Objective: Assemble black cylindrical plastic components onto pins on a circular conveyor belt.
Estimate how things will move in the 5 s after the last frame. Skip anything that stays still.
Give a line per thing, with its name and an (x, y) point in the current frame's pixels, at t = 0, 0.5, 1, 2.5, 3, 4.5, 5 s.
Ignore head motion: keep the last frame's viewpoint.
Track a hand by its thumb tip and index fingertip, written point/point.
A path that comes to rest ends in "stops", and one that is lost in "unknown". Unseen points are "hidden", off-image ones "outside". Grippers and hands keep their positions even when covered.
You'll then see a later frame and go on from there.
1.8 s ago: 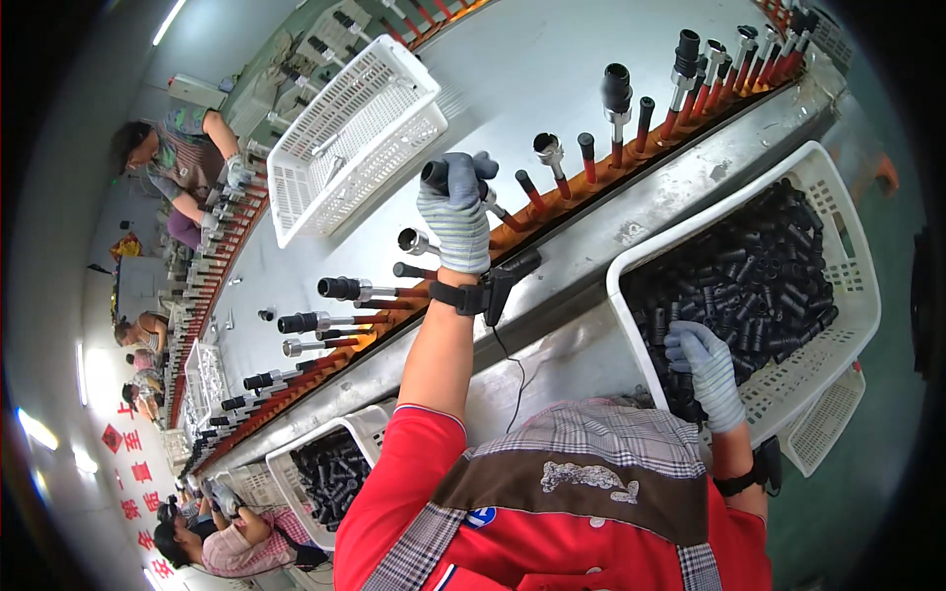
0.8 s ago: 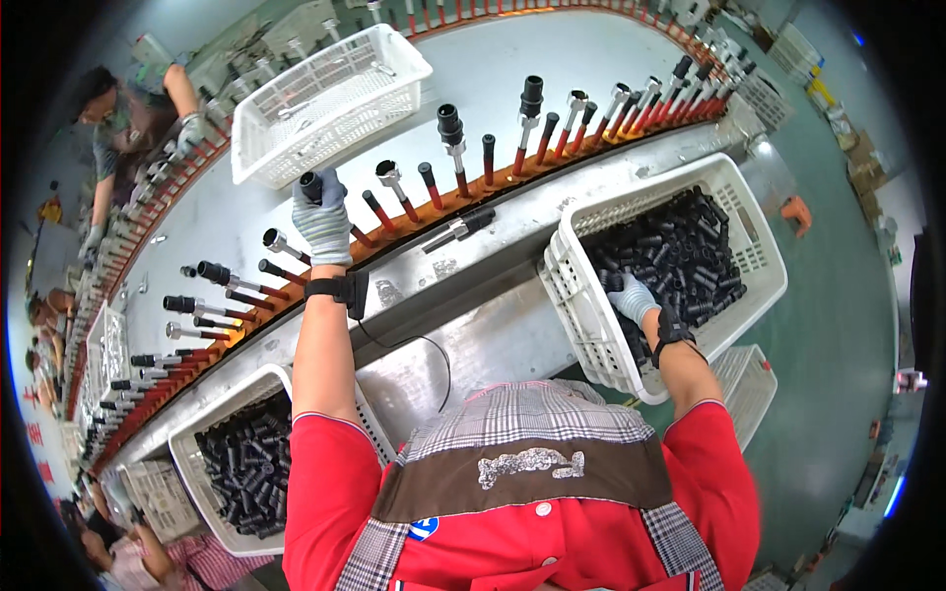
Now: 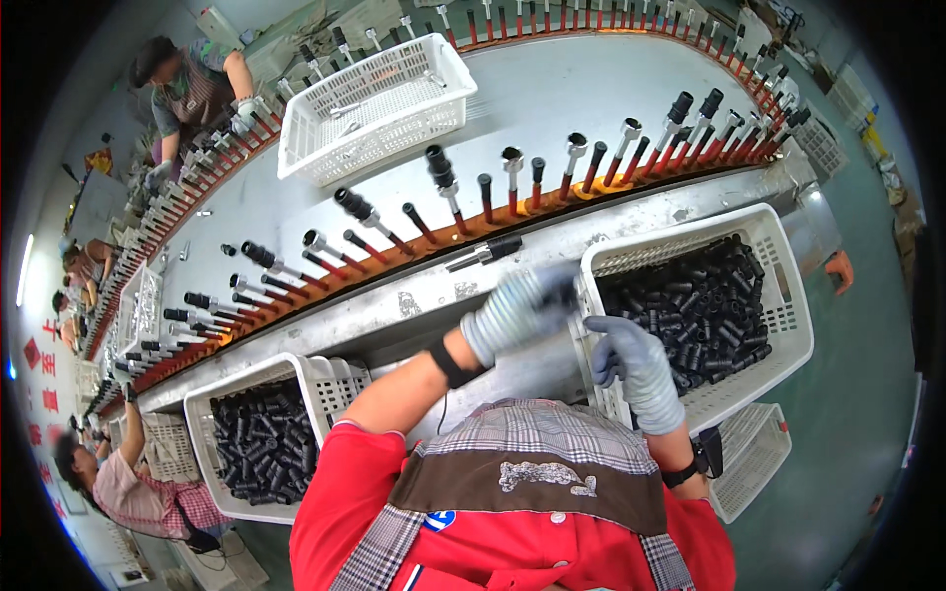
black cylindrical plastic component: (562, 293) (477, 134) (408, 179) (279, 239) hidden hidden hidden
black cylindrical plastic component: hidden hidden hidden (561, 143) (497, 123) (294, 213) (296, 234)
left hand: (575, 308)/(579, 271) (493, 135)/(494, 150) (424, 177)/(431, 169) (555, 172)/(558, 165) (480, 140)/(483, 154) (310, 225)/(270, 226) (583, 313)/(582, 294)
right hand: (616, 330)/(590, 331) (631, 325)/(608, 324) (392, 187)/(401, 180) (610, 311)/(597, 293) (570, 280)/(562, 272) (696, 322)/(703, 323) (699, 279)/(694, 276)

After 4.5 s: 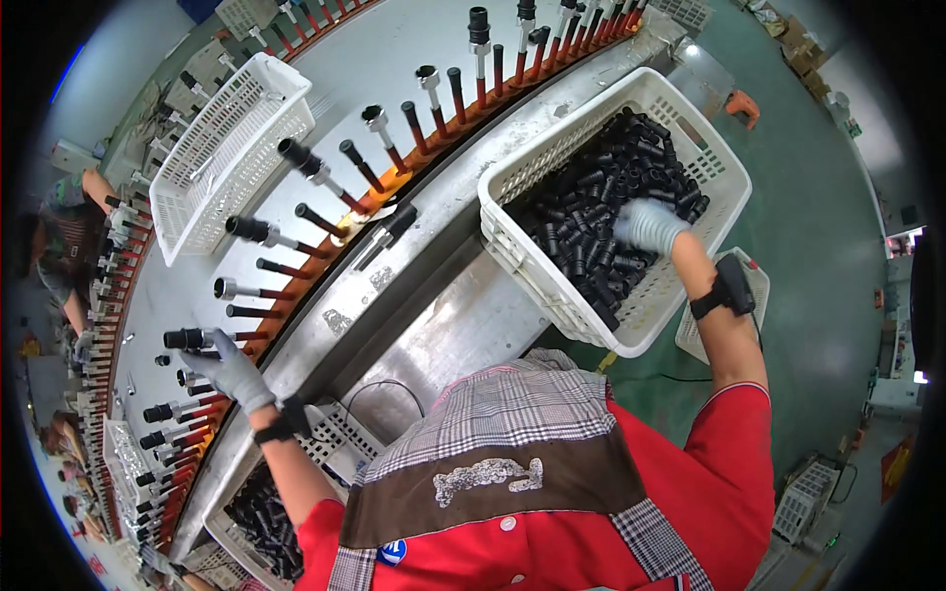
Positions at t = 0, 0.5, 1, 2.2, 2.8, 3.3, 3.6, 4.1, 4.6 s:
black cylindrical plastic component: (185, 340) (184, 377) (184, 377) hidden hidden hidden hidden hidden hidden
black cylindrical plastic component: hidden (597, 193) (620, 145) (538, 7) (305, 152) (277, 211) stops
left hand: (211, 329)/(182, 347) (488, 285)/(479, 268) (575, 227)/(548, 181) (504, 42)/(503, 51) (321, 135)/(322, 148) (478, 266)/(459, 239) (530, 254)/(528, 238) (501, 265)/(501, 256) (573, 225)/(557, 190)
right hand: (619, 231)/(627, 227) (601, 190)/(595, 188) (578, 199)/(563, 186) (596, 162)/(586, 154) (608, 256)/(608, 239) (605, 206)/(609, 205) (600, 244)/(595, 227) (576, 253)/(580, 237) (574, 214)/(567, 193)

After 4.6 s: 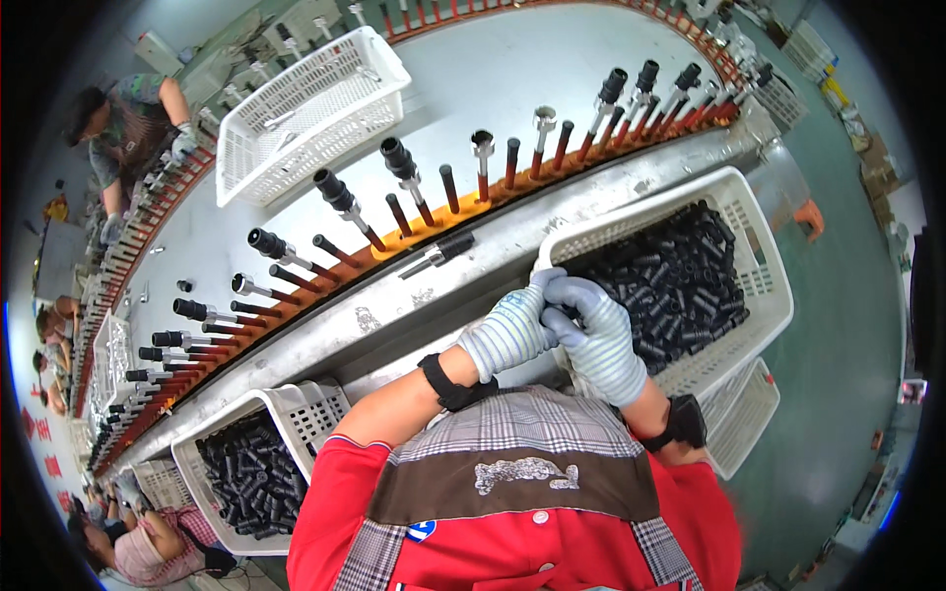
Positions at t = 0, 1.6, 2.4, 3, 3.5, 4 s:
black cylindrical plastic component: (556, 307) (230, 266) (183, 318) stops
black cylindrical plastic component: hidden hidden hidden (365, 188) (341, 174) hidden
left hand: (558, 322)/(555, 280) (266, 237)/(267, 233) (448, 326)/(446, 306) (425, 181)/(428, 170) (369, 172)/(364, 164) (286, 237)/(282, 231)
right hand: (554, 316)/(554, 292) (270, 286)/(261, 255) (573, 327)/(585, 312) (487, 275)/(489, 231) (326, 177)/(337, 151) (223, 241)/(241, 243)

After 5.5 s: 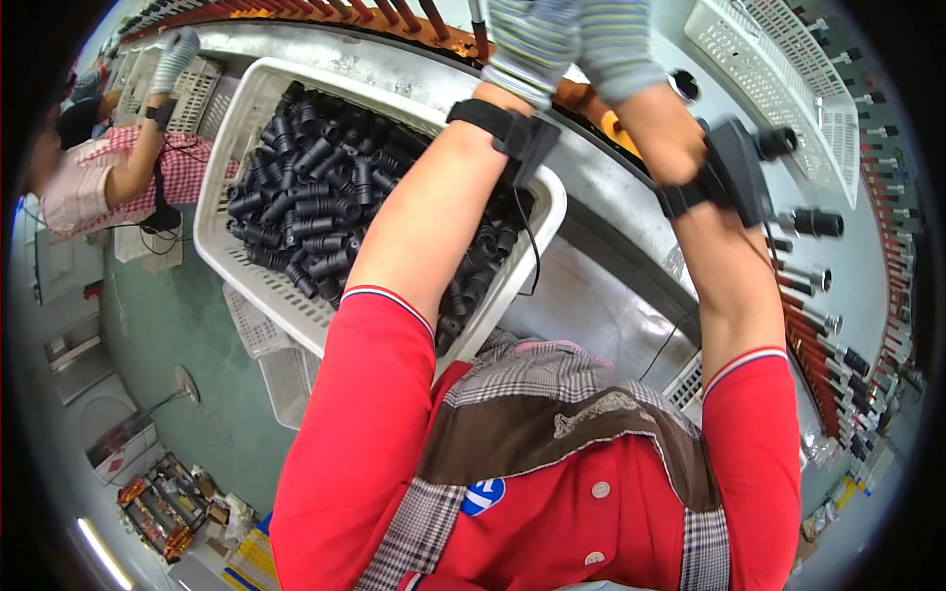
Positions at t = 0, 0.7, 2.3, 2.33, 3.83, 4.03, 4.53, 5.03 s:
black cylindrical plastic component: hidden hidden (899, 394) (901, 391) (837, 201) (883, 260) stops
black cylindrical plastic component: hidden hidden hidden hidden hidden hidden (815, 460) (873, 451)
left hand: outside (514, 212)/(505, 178) (878, 336)/(871, 332) (879, 330)/(872, 327) (770, 146)/(755, 98) (764, 225)/(762, 163) (776, 448)/(805, 443) (850, 424)/(849, 418)
right hand: (562, 1)/outside (640, 329)/(636, 302) (807, 444)/(811, 429) (811, 439)/(815, 423) (786, 431)/(788, 430) (730, 432)/(740, 428) (786, 442)/(781, 439) (804, 476)/(799, 456)

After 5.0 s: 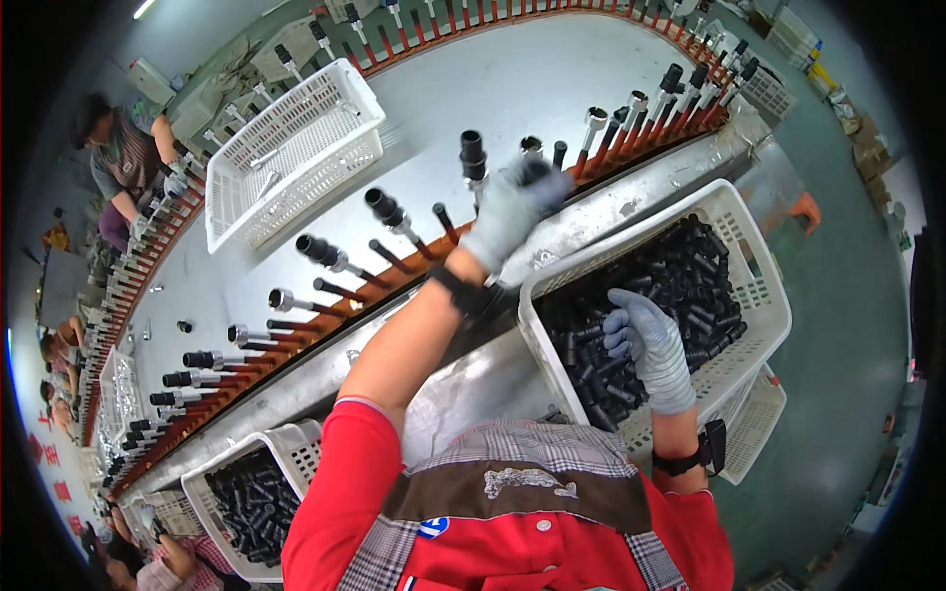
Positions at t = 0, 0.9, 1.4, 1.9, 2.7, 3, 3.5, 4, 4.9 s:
black cylindrical plastic component: (538, 176) (486, 113) (388, 184) (306, 262) (183, 357) (183, 357) (183, 357) (183, 357) hidden
black cylindrical plastic component: hidden hidden hidden hidden (543, 351) (462, 188) (422, 156) (347, 217) (250, 319)
left hand: (572, 190)/(567, 187) (502, 127)/(494, 134) (380, 184)/(385, 175) (327, 225)/(334, 234) (545, 367)/(541, 317) (505, 184)/(506, 185) (449, 148)/(453, 162) (336, 229)/(328, 224) (298, 336)/(256, 330)
right hand: (631, 307)/(610, 299) (553, 189)/(553, 166) (349, 180)/(362, 178) (639, 265)/(646, 259) (560, 301)/(543, 303) (549, 330)/(516, 333) (545, 264)/(528, 261) (288, 240)/(299, 240) (648, 330)/(654, 327)

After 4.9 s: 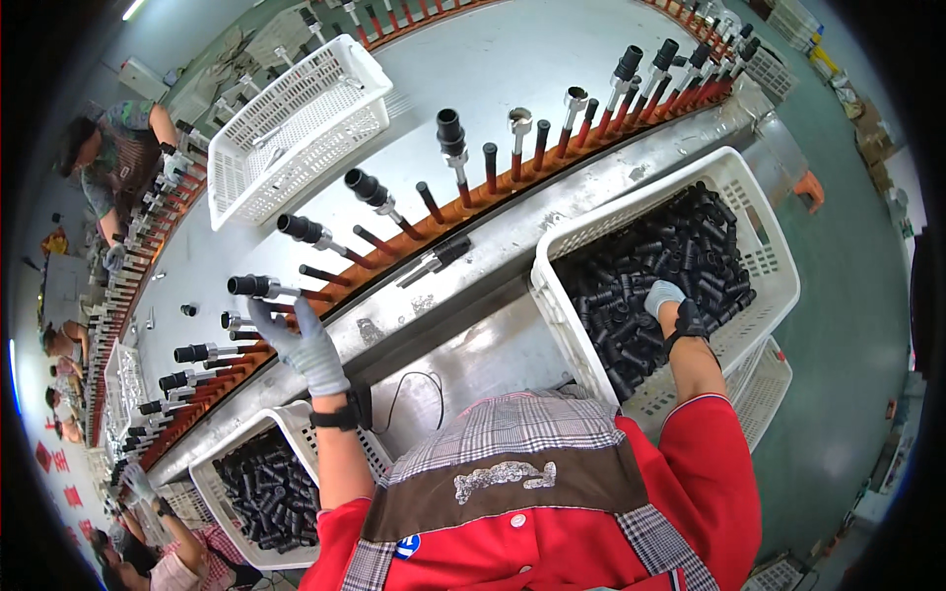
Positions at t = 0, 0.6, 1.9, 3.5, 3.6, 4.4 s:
black cylindrical plastic component: hidden (540, 269) hidden (276, 266) stops
left hand: (296, 300)/(254, 297) (548, 317)/(550, 284) (662, 128)/(655, 104) (471, 377)/(471, 366) (473, 377)/(473, 365) (513, 314)/(513, 298)
right hand: (651, 299)/(657, 297) (529, 273)/(536, 232) (667, 214)/(661, 209) (612, 317)/(621, 306) (612, 316)/(620, 305) (645, 46)/(646, 58)

